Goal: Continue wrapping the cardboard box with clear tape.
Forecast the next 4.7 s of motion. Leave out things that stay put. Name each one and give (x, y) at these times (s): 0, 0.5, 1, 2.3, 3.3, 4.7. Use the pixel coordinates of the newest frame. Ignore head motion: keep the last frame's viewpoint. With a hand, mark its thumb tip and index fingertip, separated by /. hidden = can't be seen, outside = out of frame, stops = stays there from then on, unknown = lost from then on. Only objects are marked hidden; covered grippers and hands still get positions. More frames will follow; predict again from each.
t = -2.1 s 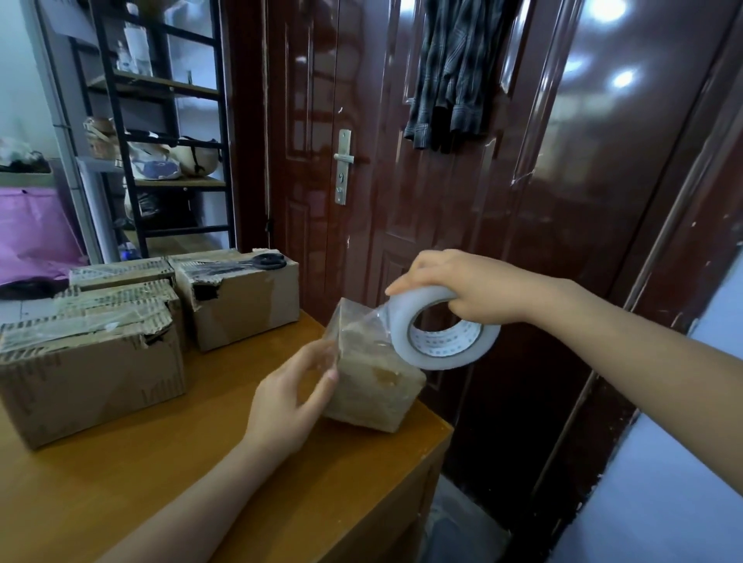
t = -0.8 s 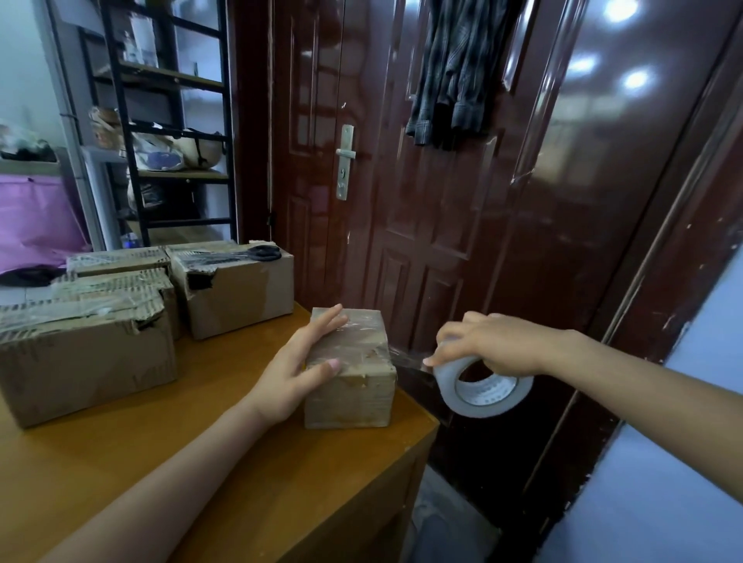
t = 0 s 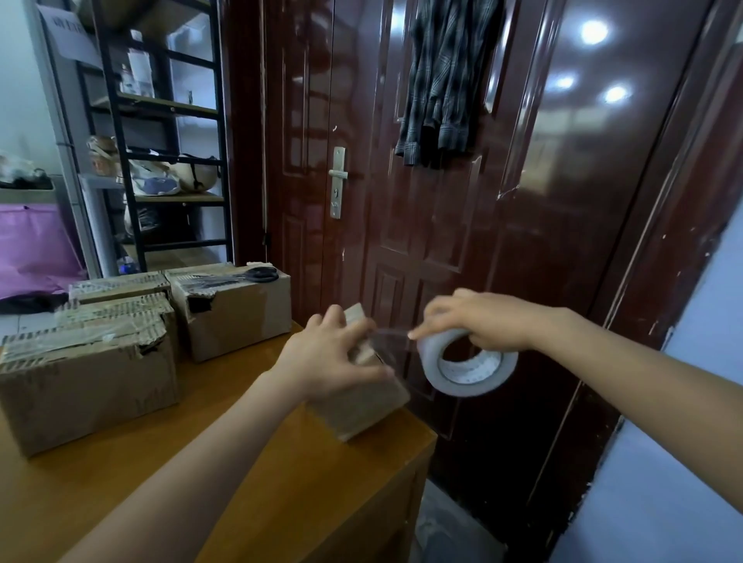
small tape-wrapped cardboard box: (360, 389) (335, 384) (338, 381) (319, 379) (311, 382) (323, 381)
roll of clear tape: (468, 356) (399, 318) (456, 382) (392, 344) (450, 389) (403, 347)
left hand: (396, 373)/(376, 326) (332, 383)/(321, 338) (332, 385)/(327, 330) (298, 398)/(296, 323) (294, 377)/(296, 337) (327, 374)/(316, 335)
right hand: (477, 325)/(407, 335) (412, 300)/(364, 262) (457, 352)/(398, 356) (385, 306)/(322, 314) (455, 358)/(392, 364) (402, 313)/(337, 308)

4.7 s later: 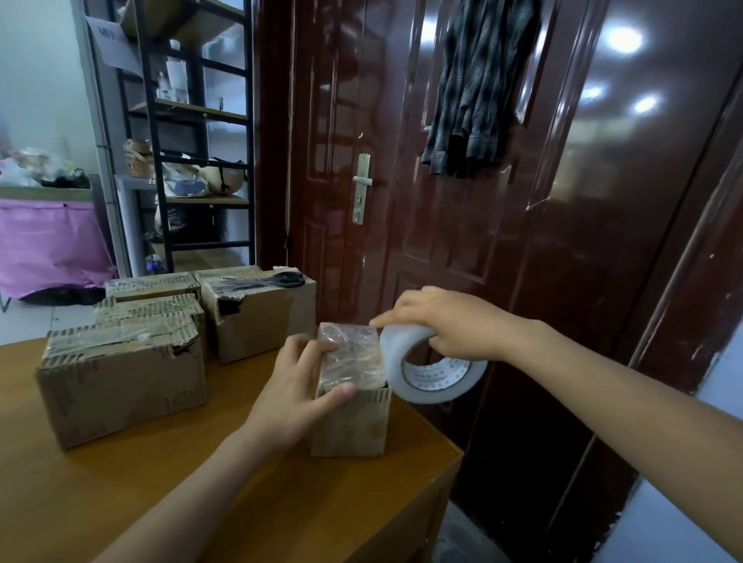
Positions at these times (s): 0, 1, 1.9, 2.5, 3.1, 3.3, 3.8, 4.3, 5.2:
small tape-wrapped cardboard box: (351, 391) (347, 393) (334, 411) (326, 414) (336, 400) (330, 399) (310, 387) (308, 404) (330, 419)
roll of clear tape: (433, 361) (435, 408) (368, 338) (372, 340) (507, 430) (508, 420) (412, 408) (413, 409) (359, 353)
left hand: (357, 385)/(344, 343) (365, 385)/(351, 332) (334, 402)/(326, 355) (317, 407)/(318, 357) (320, 413)/(320, 358) (305, 412)/(310, 355) (277, 452)/(287, 391) (368, 420)/(374, 340) (320, 409)/(318, 344)
right hand: (432, 325)/(367, 317) (447, 381)/(388, 356) (386, 321)/(362, 275) (396, 339)/(375, 284) (521, 400)/(447, 393) (520, 388)/(443, 379) (415, 375)/(348, 376) (413, 379)/(351, 375) (369, 345)/(373, 289)

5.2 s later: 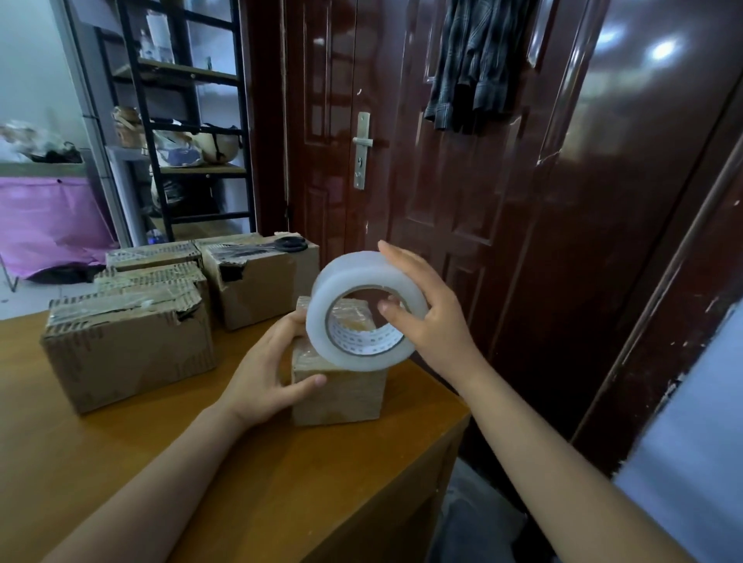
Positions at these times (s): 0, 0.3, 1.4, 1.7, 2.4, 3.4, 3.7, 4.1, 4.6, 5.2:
small tape-wrapped cardboard box: (339, 377) (337, 379) (332, 356) (329, 337) (311, 318) (312, 318) (314, 314) (313, 314) (313, 313) (305, 312)
roll of clear tape: (366, 311) (363, 309) (436, 367) (392, 368) (354, 392) (360, 399) (360, 398) (371, 409) (375, 408) (381, 410)
left hand: (329, 367)/(324, 305) (334, 375)/(327, 308) (320, 370)/(322, 317) (311, 353)/(321, 319) (286, 318)/(300, 313) (295, 315)/(286, 315) (307, 318)/(301, 316) (331, 343)/(302, 312) (330, 343)/(307, 312) (333, 343)/(309, 312)
right hand: (376, 303)/(379, 245) (368, 319)/(407, 265) (458, 355)/(409, 318) (414, 352)/(375, 309) (338, 376)/(330, 312) (329, 367)/(330, 336) (332, 366)/(328, 329) (329, 375)/(343, 372) (309, 254)/(315, 256) (296, 239)/(287, 240)

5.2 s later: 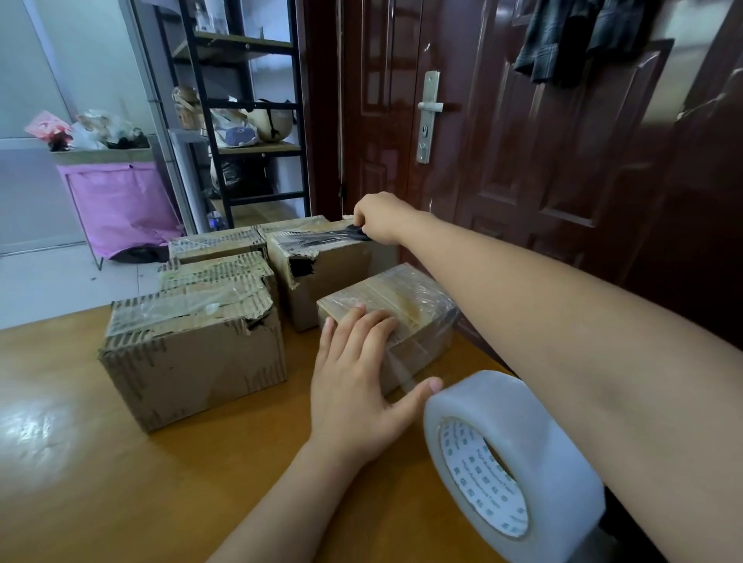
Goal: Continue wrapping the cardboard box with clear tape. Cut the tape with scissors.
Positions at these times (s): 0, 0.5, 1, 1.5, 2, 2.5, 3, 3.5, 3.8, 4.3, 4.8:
black-handled scissors: (339, 236) (399, 205) (484, 306) (476, 319) (465, 321) (466, 325) (462, 327) stops
right hand: (372, 224)/(360, 226) (420, 220)/(421, 205) (498, 324)/(500, 293) (512, 344)/(488, 295) (495, 337)/(472, 298) (497, 332)/(476, 301) (497, 333)/(475, 302) (495, 334)/(475, 303) (494, 332)/(477, 305) (495, 331)/(477, 307) (493, 330)/(477, 311)

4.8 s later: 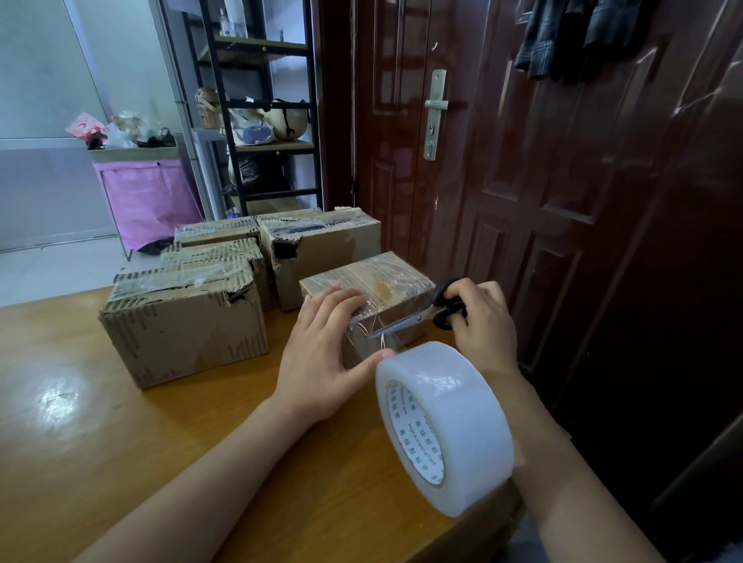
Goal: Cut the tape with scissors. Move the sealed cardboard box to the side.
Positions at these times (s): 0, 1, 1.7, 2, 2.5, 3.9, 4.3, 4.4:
roll of clear tape: (443, 426) (444, 426) (445, 427) (447, 425) (447, 428) (451, 441) stops
black-handled scissors: (426, 311) (425, 312) (412, 246) (343, 213) (323, 223) stops
left hand: (394, 341)/(369, 295) (394, 341)/(369, 294) (392, 340)/(369, 298) (392, 342)/(369, 298) (391, 340)/(369, 300) (367, 319)/(364, 297) (379, 330)/(363, 299) (379, 317)/(363, 303)
right hand: (460, 314)/(445, 295) (454, 325)/(438, 289) (427, 258)/(429, 243) (361, 208)/(362, 197) (340, 193)/(341, 199) (389, 344)/(395, 356) (406, 345)/(400, 352) (404, 346)/(401, 354)

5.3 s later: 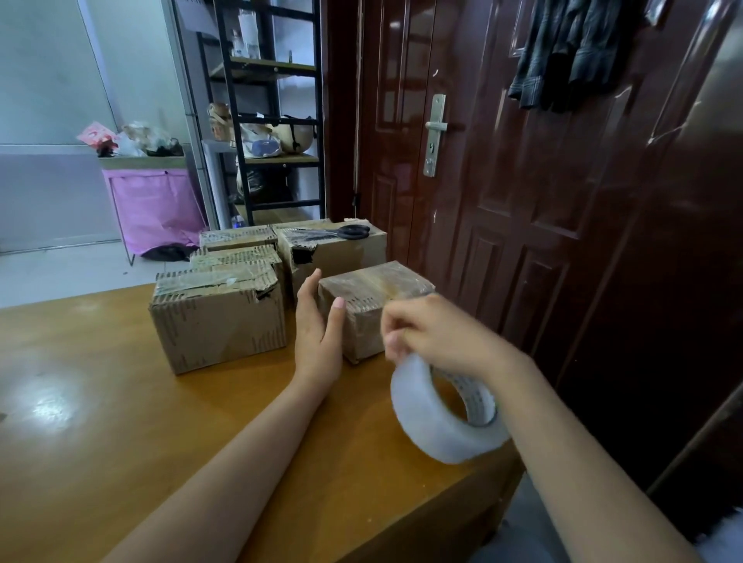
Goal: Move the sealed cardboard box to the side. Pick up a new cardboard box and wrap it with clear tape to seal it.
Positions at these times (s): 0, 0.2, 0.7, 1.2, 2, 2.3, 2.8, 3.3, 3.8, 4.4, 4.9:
small tape-wrapped cardboard box: (374, 304) (373, 307) (371, 309) (373, 281) (378, 286) (374, 289) (352, 292) stops
roll of clear tape: (449, 406) (434, 429) (421, 423) stops
printed cardboard box with a torn corner: (219, 316) (219, 316) (219, 316) (219, 316) (219, 316) (219, 316) (219, 316) (224, 323) (253, 352) (258, 349) (268, 371)
left hand: (341, 299)/(320, 271) (335, 297)/(319, 273) (327, 292)/(307, 273) (361, 302)/(328, 275) (345, 318)/(329, 293) (345, 323)/(324, 291) (230, 226)/(218, 209) (219, 281)/(193, 267) (273, 306)/(244, 286) (259, 314)/(254, 315) (308, 288)/(301, 293)
right hand: (388, 334)/(390, 346) (347, 380)/(345, 386) (450, 251)/(433, 255) (417, 293)/(412, 285) (420, 311)/(419, 285) (416, 322)/(417, 286) (392, 245)/(375, 251) (270, 276)/(269, 274) (299, 310)/(302, 292) (311, 279)/(321, 306) (359, 358)/(393, 378)

